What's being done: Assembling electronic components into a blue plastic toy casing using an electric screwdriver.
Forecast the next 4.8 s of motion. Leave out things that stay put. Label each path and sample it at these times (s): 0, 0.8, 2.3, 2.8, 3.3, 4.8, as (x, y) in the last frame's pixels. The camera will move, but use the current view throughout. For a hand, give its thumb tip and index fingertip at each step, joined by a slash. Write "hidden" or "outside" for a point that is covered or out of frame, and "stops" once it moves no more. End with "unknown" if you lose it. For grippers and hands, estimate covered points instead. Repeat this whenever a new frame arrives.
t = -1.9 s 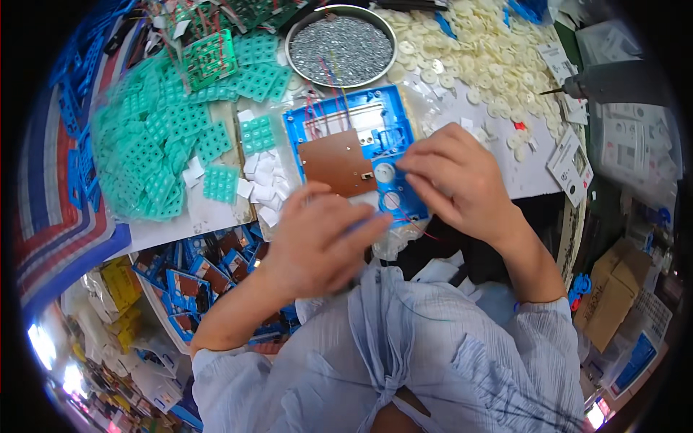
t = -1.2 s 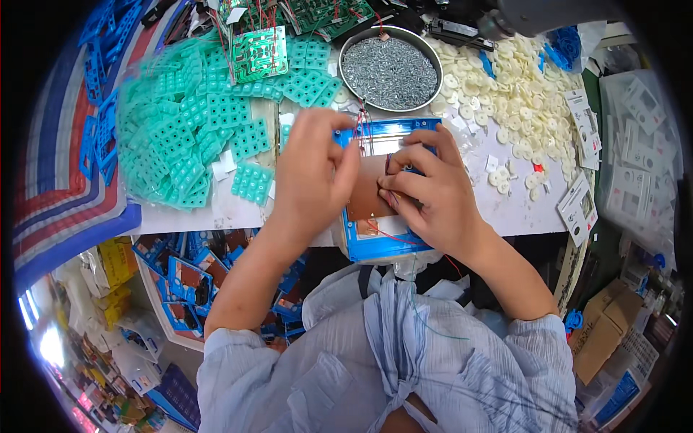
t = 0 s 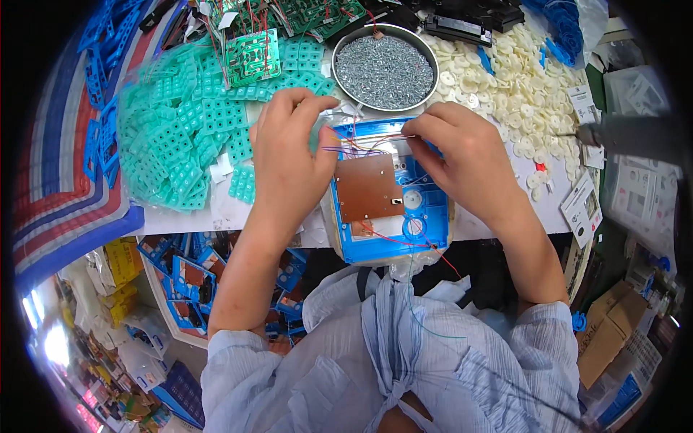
left hand: (336, 124)/(330, 108) (392, 152)/(391, 146) (389, 149)/(387, 139) stops
right hand: (416, 142)/(416, 133) (415, 207)/(409, 191) (412, 165)/(415, 158) (410, 164)/(413, 157) (407, 170)/(410, 162) (425, 195)/(408, 169)

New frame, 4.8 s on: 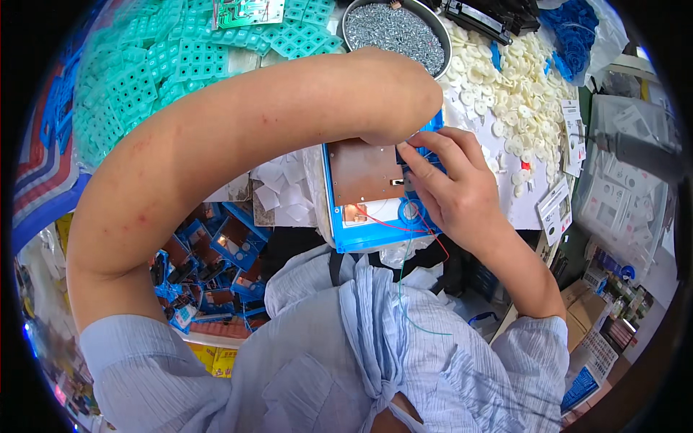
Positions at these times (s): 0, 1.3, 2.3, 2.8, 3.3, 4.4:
blue toy casing with brown circuit board and wires: (386, 181) (382, 167) (390, 167) (390, 167) (388, 168) (383, 169)
black plastic roller mechanism: (476, 22) (476, 22) (476, 22) (469, 17) (499, 44) (488, 113)
left hand: (385, 120)/(384, 115) (342, 70)/(318, 71) (359, 127)/(359, 118) (356, 139)/(358, 130) (357, 139)/(355, 133) (351, 141)/(352, 136)
right hand: (419, 177)/(408, 147) (412, 191)/(402, 148) (397, 143)/(391, 114) (477, 33)/outside (499, 62)/(509, 32) (484, 135)/(506, 83)

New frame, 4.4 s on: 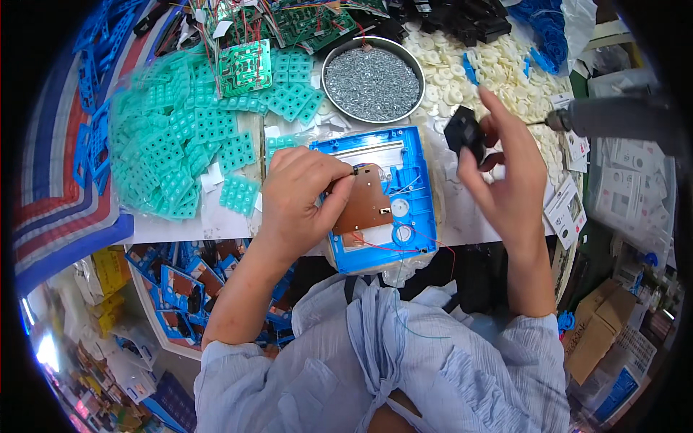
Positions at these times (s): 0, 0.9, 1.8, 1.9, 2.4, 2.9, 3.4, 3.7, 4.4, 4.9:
blue toy casing with brown circuit board and wires: (375, 200) (381, 199) (384, 208) (390, 201) (383, 199) (372, 201) stops
black plastic roller mechanism: (466, 133) (372, 190) (390, 190) (394, 191) (383, 192) (364, 190) (360, 196) (360, 196) (367, 192) (367, 192)
gray electric screwdriver: (626, 117) (626, 117) (626, 117) (626, 117) (626, 117) (626, 117) (626, 117) (626, 117) (626, 117) (589, 109)
left hand: (345, 179)/(344, 175) (343, 181)/(348, 170) (337, 193)/(334, 187) (336, 196)/(334, 190) (330, 195)/(331, 186) (334, 204)/(346, 174) (347, 179)/(336, 179) (351, 175)/(338, 174) (378, 85)/(371, 83) (389, 75)/(371, 77)
right hand: (466, 155)/(473, 100) (402, 211)/(405, 170) (407, 215)/(397, 174) (407, 214)/(396, 174) (403, 213)/(393, 174) (402, 216)/(370, 184) (408, 216)/(369, 184) (408, 214)/(370, 181) (445, 204)/(429, 160) (614, 103)/(581, 47)

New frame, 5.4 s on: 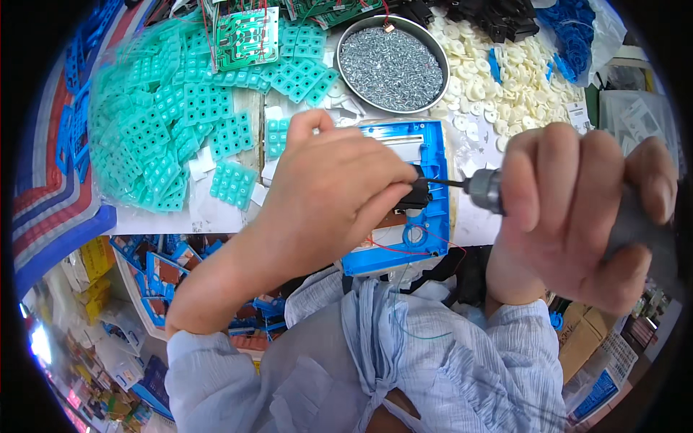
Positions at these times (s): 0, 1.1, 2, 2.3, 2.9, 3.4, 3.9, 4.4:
blue toy casing with brown circuit board and wires: (398, 206) (390, 202) (388, 198) stops
black plastic roller mechanism: (409, 194) (382, 193) (386, 196) (384, 197) (391, 197) (379, 171) (394, 145) (383, 141)
gray electric screwdriver: (596, 211) (528, 188) (492, 229) (480, 240) (623, 152) (646, 112) stops
left hand: (397, 187)/(401, 180) (357, 219)/(355, 180) (359, 215)/(357, 193) (357, 215)/(355, 197) (359, 229)/(358, 193) (358, 178)/(338, 133) (358, 207)/(342, 157) (363, 202)/(355, 146)
right hand: (624, 284)/(653, 200) (517, 241)/(499, 92) (379, 282)/(411, 188) (357, 263)/(377, 199) unknown

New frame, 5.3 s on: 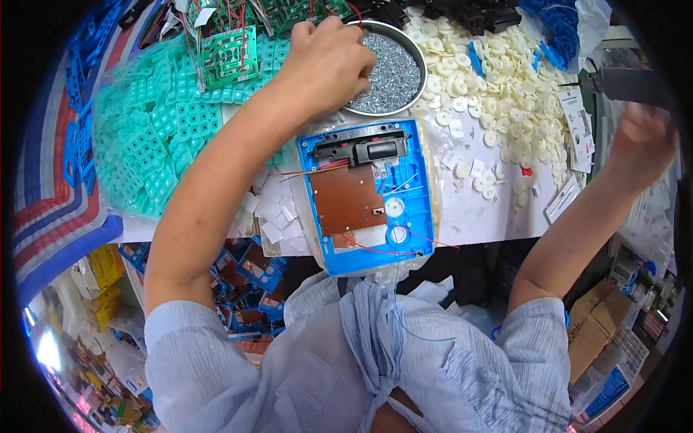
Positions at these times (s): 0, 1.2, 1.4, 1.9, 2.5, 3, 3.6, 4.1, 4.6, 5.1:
blue toy casing with brown circuit board and wires: (366, 197) (377, 199) (378, 199) (369, 202) (160, 296) (183, 264) (177, 286) stops
black plastic roller mechanism: (361, 146) (386, 144) (387, 143) (386, 145) hidden hidden hidden hidden hidden hidden
gray electric screwdriver: (639, 86) (567, 116) (559, 96) (562, 47) (646, 166) stops
blue plastic wheel knob: hidden hidden hidden hidden hidden (576, 62) (401, 233) (391, 203) (390, 203) (393, 183)
left hand: (363, 74)/(359, 66) (379, 161)/(375, 147) (377, 163)/(375, 150) (369, 174)/(370, 125) (147, 308)/(146, 307) (195, 283)/(190, 282) (394, 250)/(400, 213) (373, 243)/(385, 214) (357, 276)/(380, 226) (352, 256)/(384, 210)

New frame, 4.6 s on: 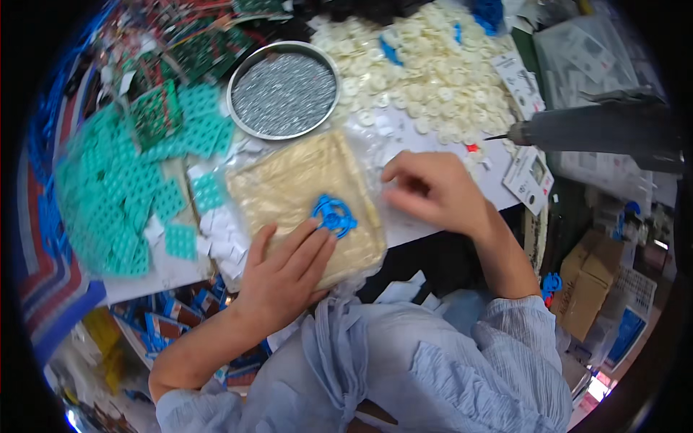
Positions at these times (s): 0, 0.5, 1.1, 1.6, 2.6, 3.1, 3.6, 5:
blue plastic wheel knob: (334, 216) (332, 196) (332, 200) (332, 200) hidden hidden hidden hidden
empty blue casing panel with cutouts: hidden hidden (60, 208) (33, 177) (317, 235) (316, 223) (311, 222) (288, 221)
white printed faceplate: hidden hidden (575, 107) (378, 229) (285, 232) (296, 224) (289, 240) (280, 241)
left hand: (323, 293)/(329, 241) (313, 274)/(329, 225) (59, 201)/(52, 213) unknown
right hand: (396, 186)/(398, 178) (511, 96)/(527, 68) (592, 122)/(592, 117) (426, 271)/(444, 259) (359, 231)/(320, 196) (362, 215)/(322, 190) (326, 284)/(304, 207) (331, 253)/(294, 212)

